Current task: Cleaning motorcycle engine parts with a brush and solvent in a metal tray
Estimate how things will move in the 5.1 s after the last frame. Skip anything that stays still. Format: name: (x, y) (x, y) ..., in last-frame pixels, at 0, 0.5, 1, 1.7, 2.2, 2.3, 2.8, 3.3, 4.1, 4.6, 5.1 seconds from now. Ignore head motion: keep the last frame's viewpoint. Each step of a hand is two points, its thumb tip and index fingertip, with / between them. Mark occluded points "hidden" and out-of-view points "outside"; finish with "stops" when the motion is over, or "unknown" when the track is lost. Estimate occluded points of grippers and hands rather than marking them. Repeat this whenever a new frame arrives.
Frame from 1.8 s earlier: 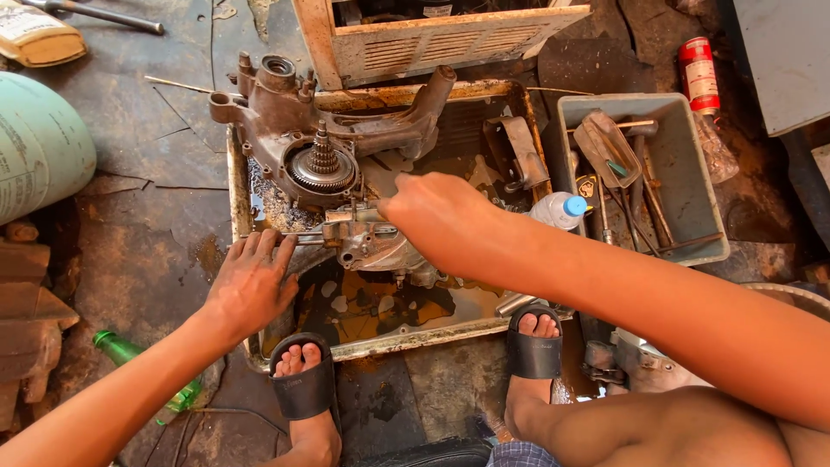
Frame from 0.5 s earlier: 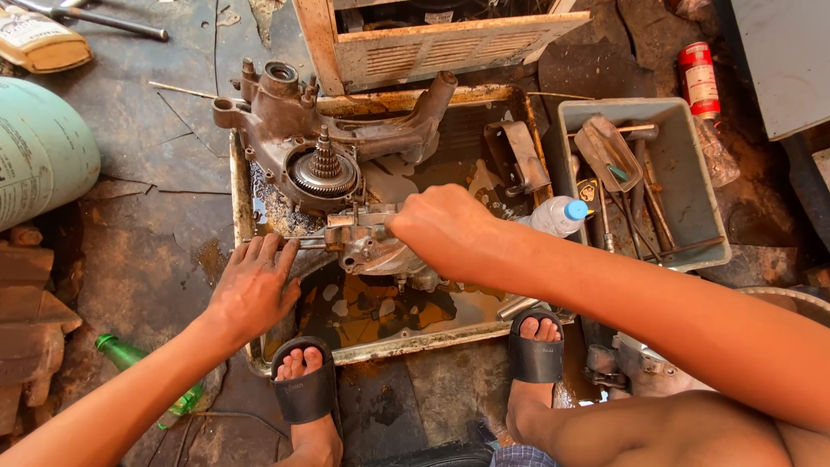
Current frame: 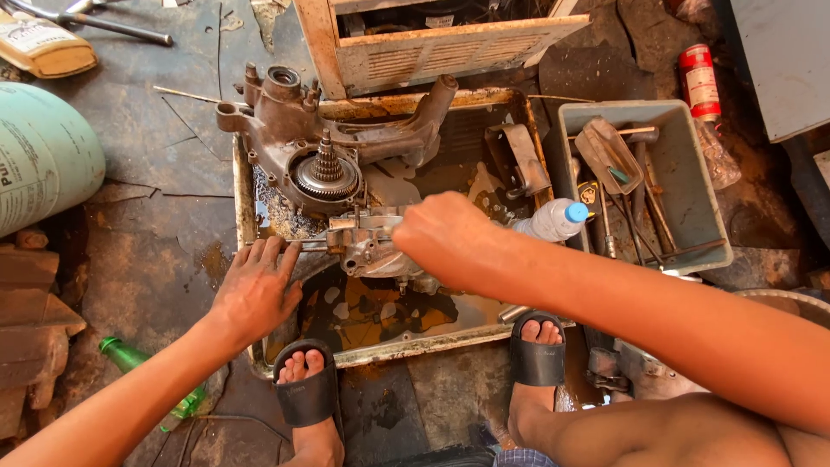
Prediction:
orange-handled brush: hidden hidden hidden hidden hidden hidden hidden hidden (325, 222) (328, 215) (323, 243)
silver crankcase half with long studs: (381, 249) (379, 245) (379, 243) (378, 242) (378, 243) (376, 242) (373, 243) (381, 250) (379, 263) (381, 261) (381, 268)
right hand: (442, 240)/(430, 241) (429, 258)/(419, 257) (428, 259)/(403, 251) (426, 255)/(409, 252) (427, 255)/(418, 256) (428, 264)/(413, 263) (425, 263)/(410, 259) (419, 266)/(399, 240) (320, 232)/(324, 230) (326, 231)/(339, 223) (329, 245)/(331, 238)

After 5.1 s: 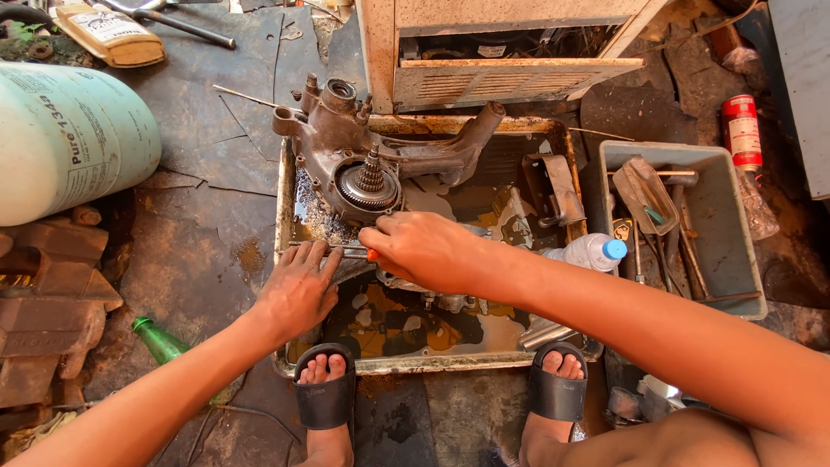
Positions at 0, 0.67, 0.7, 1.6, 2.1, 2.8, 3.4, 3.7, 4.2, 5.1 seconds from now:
orange-handled brush: (373, 254) (383, 245) (381, 249) (362, 278) (343, 275) (340, 287) (354, 283) (355, 281) (387, 257) (418, 239)
silver crankcase half with long studs: (415, 283) (416, 282) (417, 285) (424, 240) (426, 272) (429, 268) (430, 273) (428, 270) (421, 278) (419, 267)
left hand: (336, 290)/(339, 251) (335, 289)/(339, 251) (336, 289)/(340, 251) (335, 290)/(339, 251) (322, 283)/(327, 252) (321, 276)/(324, 257) (321, 277)/(322, 258) (322, 276)/(324, 255) stops
right hand: (379, 257)/(381, 250) (373, 255)/(371, 255) (372, 260)/(370, 262) (369, 277)/(362, 272) (349, 279)/(357, 284) (349, 291)/(351, 288) (359, 285)/(374, 291) (363, 283)/(378, 291) (386, 261)/(394, 270) (410, 244)/(419, 249)

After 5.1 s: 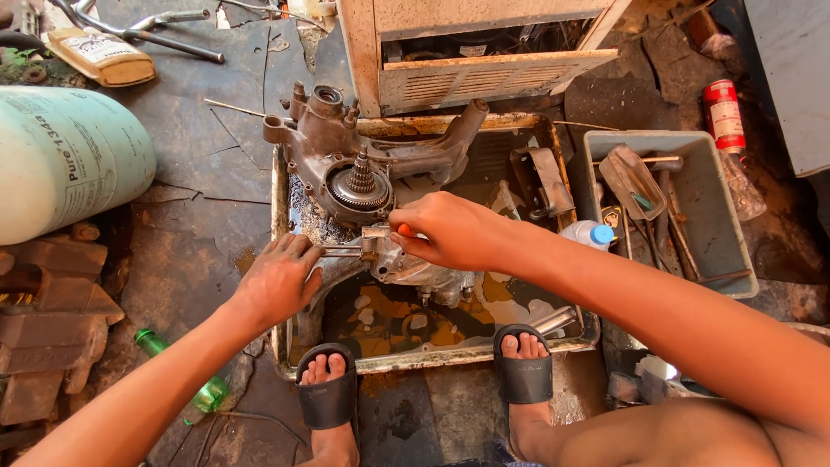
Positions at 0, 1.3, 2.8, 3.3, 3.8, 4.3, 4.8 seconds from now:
orange-handled brush: (405, 231) (392, 283) (479, 283) (498, 245) (504, 228) (494, 208) (497, 196)
silver crankcase half with long studs: (412, 263) (415, 244) (420, 258) (422, 258) stops
right hand: (398, 235)/(407, 240) (382, 295)/(386, 298) (475, 288)/(478, 288) (488, 247)/(485, 250) (502, 219)/(494, 218) (489, 197)/(482, 198) (487, 194)/(481, 203)

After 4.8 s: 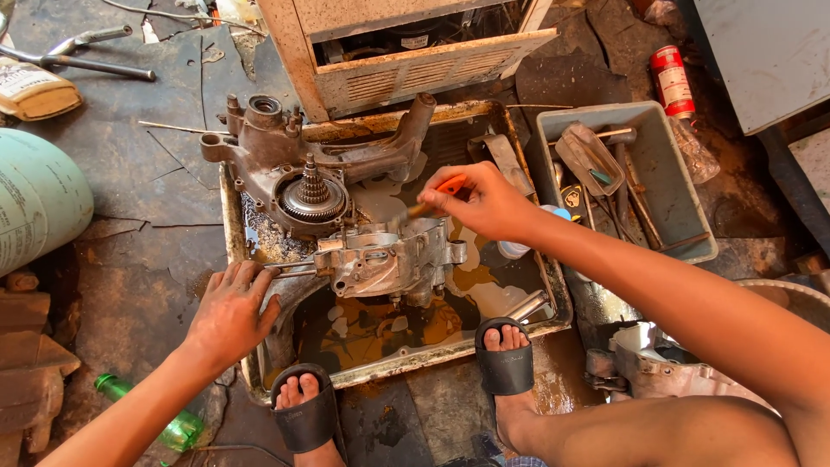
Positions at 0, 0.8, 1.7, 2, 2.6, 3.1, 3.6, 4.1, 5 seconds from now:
orange-handled brush: (436, 197) (432, 203) (404, 186) (405, 188) (359, 182) (344, 186) (346, 195) (348, 192) (341, 222)
left hand: (275, 300)/(272, 276) (275, 294)/(272, 271) (278, 289)/(273, 275) (284, 287)/(269, 279) (286, 285)/(271, 278) (283, 284)/(276, 281) stops
right hand: (425, 197)/(420, 207) (418, 211)/(414, 215) (391, 191)/(396, 196) (392, 188)/(396, 196) (346, 184)/(351, 190) (335, 191)/(340, 191) (336, 200)/(344, 201) (335, 202)/(340, 201) (326, 237)/(332, 231)

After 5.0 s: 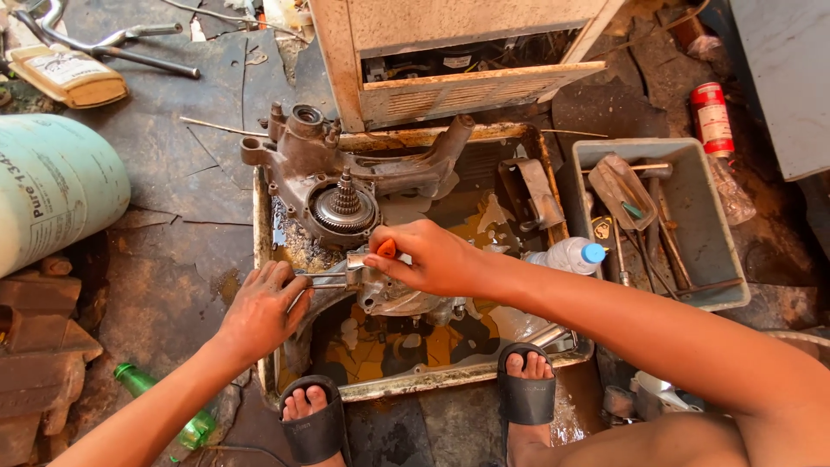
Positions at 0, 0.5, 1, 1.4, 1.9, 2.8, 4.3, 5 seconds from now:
orange-handled brush: (385, 249) (476, 180) (605, 282) (590, 268) (641, 254) (522, 226) (481, 218) (484, 215)
clear plastic bottle with blue cap: (567, 258) (567, 258) (573, 261) (566, 255) (596, 249) (493, 281) (465, 254) (463, 251)
left hand: (309, 293)/(298, 295) (309, 294)/(301, 282) (310, 292)/(296, 282) (311, 295)/(300, 286) (314, 294)/(306, 285) (319, 294)/(313, 291) stops
right hand: (370, 262)/(375, 257) (453, 185)/(474, 200) (565, 281)/(615, 259) (561, 259)/(574, 248) (596, 244)/(604, 239) (465, 284)/(466, 258) (440, 274)/(420, 248) (448, 268)/(425, 245)

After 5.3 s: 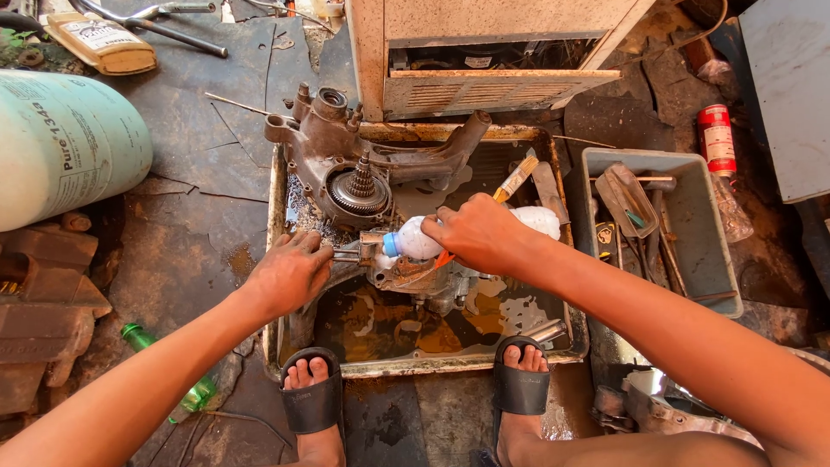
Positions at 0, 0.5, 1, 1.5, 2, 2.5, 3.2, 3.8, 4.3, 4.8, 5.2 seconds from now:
orange-handled brush: (495, 201) (520, 221) (559, 236) (591, 236) (584, 241) (588, 205) (445, 296) (451, 267) (459, 282) (491, 289) (504, 260)
clear plastic bottle with blue cap: (472, 233) (495, 250) (511, 261) (559, 235) (556, 240) (562, 249) stops
right hand: (457, 244)/(437, 225) (481, 263)/(460, 243) (510, 281)/(493, 246) (563, 243)/(582, 231) (564, 257)/(585, 235) (584, 180)/(567, 178) (436, 299)/(441, 298) (445, 284)/(449, 273) (455, 294)/(467, 295) (481, 296)/(491, 302) (486, 259)/(489, 269)

